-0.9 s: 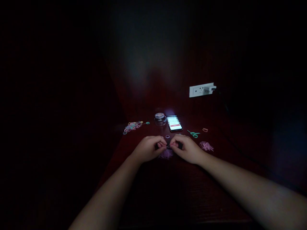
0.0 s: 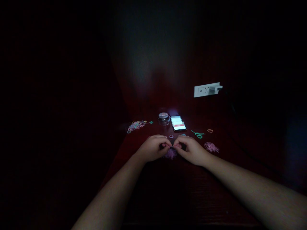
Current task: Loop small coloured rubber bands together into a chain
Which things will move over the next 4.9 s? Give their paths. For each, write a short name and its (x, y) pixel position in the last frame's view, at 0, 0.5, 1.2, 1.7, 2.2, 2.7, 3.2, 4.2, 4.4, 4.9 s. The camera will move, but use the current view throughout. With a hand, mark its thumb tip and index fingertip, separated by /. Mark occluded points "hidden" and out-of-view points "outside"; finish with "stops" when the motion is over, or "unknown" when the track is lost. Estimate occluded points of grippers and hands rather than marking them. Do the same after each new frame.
left hand: (168, 148)/(172, 147) (168, 148)/(169, 148) (172, 149)/(173, 147) (172, 149)/(172, 146) (170, 148)/(171, 146) (171, 148)/(172, 145) (168, 147)/(170, 147) (167, 148)/(170, 149) (167, 148)/(170, 148) (155, 138)/(157, 135)

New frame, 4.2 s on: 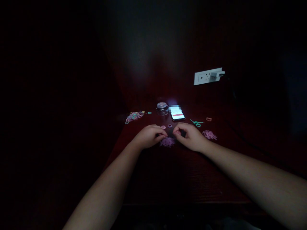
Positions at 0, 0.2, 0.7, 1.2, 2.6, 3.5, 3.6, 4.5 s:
small purple rubber band: hidden hidden hidden (147, 128) (151, 128) (161, 137) stops
left hand: (165, 137)/(168, 137) (165, 137)/(168, 137) (153, 128)/(155, 124) (143, 129)/(147, 127) (150, 129)/(152, 129) (159, 137)/(160, 137) (159, 137)/(160, 135) (158, 136)/(161, 139)
right hand: (175, 134)/(175, 136) (175, 134)/(175, 136) (176, 134)/(176, 136) (173, 151)/(161, 137) (171, 154)/(161, 133) (171, 151)/(164, 139) stops

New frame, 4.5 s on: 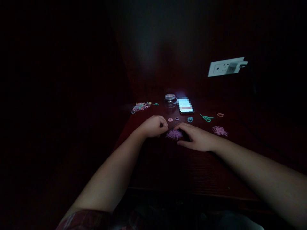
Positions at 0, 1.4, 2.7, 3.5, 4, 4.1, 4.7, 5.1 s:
small purple rubber band: hidden hidden hidden (154, 119) (155, 119) (157, 118) (177, 127) (178, 127)
left hand: (166, 128)/(168, 131) (165, 134)/(167, 132) (164, 132)/(170, 132) (149, 119)/(149, 114) (151, 122)/(153, 121) (154, 120)/(155, 120) (175, 127)/(175, 126) (176, 129)/(176, 125)
right hand: (179, 143)/(173, 131) (179, 143)/(174, 132) (181, 139)/(174, 130) (182, 138)/(174, 129) (182, 138)/(175, 128) (182, 137)/(175, 128) (181, 127)/(180, 130) (181, 127)/(180, 130)

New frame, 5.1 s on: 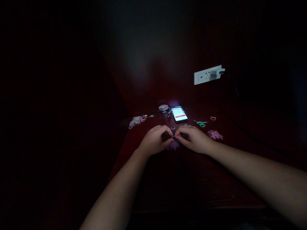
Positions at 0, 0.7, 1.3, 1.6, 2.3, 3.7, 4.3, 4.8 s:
left hand: (172, 140)/(172, 136) (171, 137)/(173, 136) (168, 135)/(169, 136) (168, 141)/(169, 141) (168, 142)/(172, 141) (144, 131)/(139, 128) (146, 128)/(141, 125) (141, 123)/(139, 120)
right hand: (177, 137)/(177, 140) (176, 137)/(176, 140) (178, 137)/(178, 140) (179, 136)/(179, 139) (179, 137)/(179, 140) (178, 156)/(167, 139) (177, 151)/(168, 136) (178, 149)/(168, 134)

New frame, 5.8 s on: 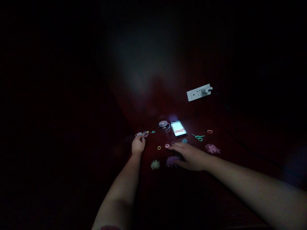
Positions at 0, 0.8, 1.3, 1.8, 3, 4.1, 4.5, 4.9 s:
left hand: (143, 139)/(145, 137) (141, 141)/(140, 140) (141, 145)/(140, 143) (141, 145)/(141, 143) (173, 152)/(168, 146) (172, 153)/(172, 147) stops
right hand: (176, 162)/(167, 149) (175, 160)/(167, 150) (175, 160)/(168, 150) (176, 158)/(168, 152) (174, 155)/(173, 152) (176, 151)/(175, 153) stops

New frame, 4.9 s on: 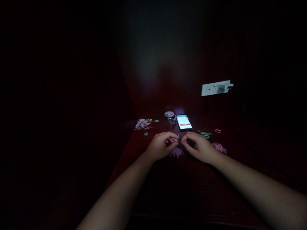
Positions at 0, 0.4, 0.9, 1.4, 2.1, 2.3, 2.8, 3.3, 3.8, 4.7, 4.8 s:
small blue rubber band: (180, 142) (181, 143) (180, 142) (179, 143) (179, 143) (180, 143) (180, 143) (179, 144) (179, 144) (189, 141) (195, 140)
right hand: (184, 143)/(183, 145) (184, 143)/(183, 144) (184, 143)/(183, 145) (184, 144)/(184, 146) (184, 144)/(185, 145) (185, 145)/(185, 146) (183, 146)/(183, 143) (184, 144)/(184, 146) (184, 145)/(183, 146) (192, 142)/(193, 144) (198, 141)/(198, 142)

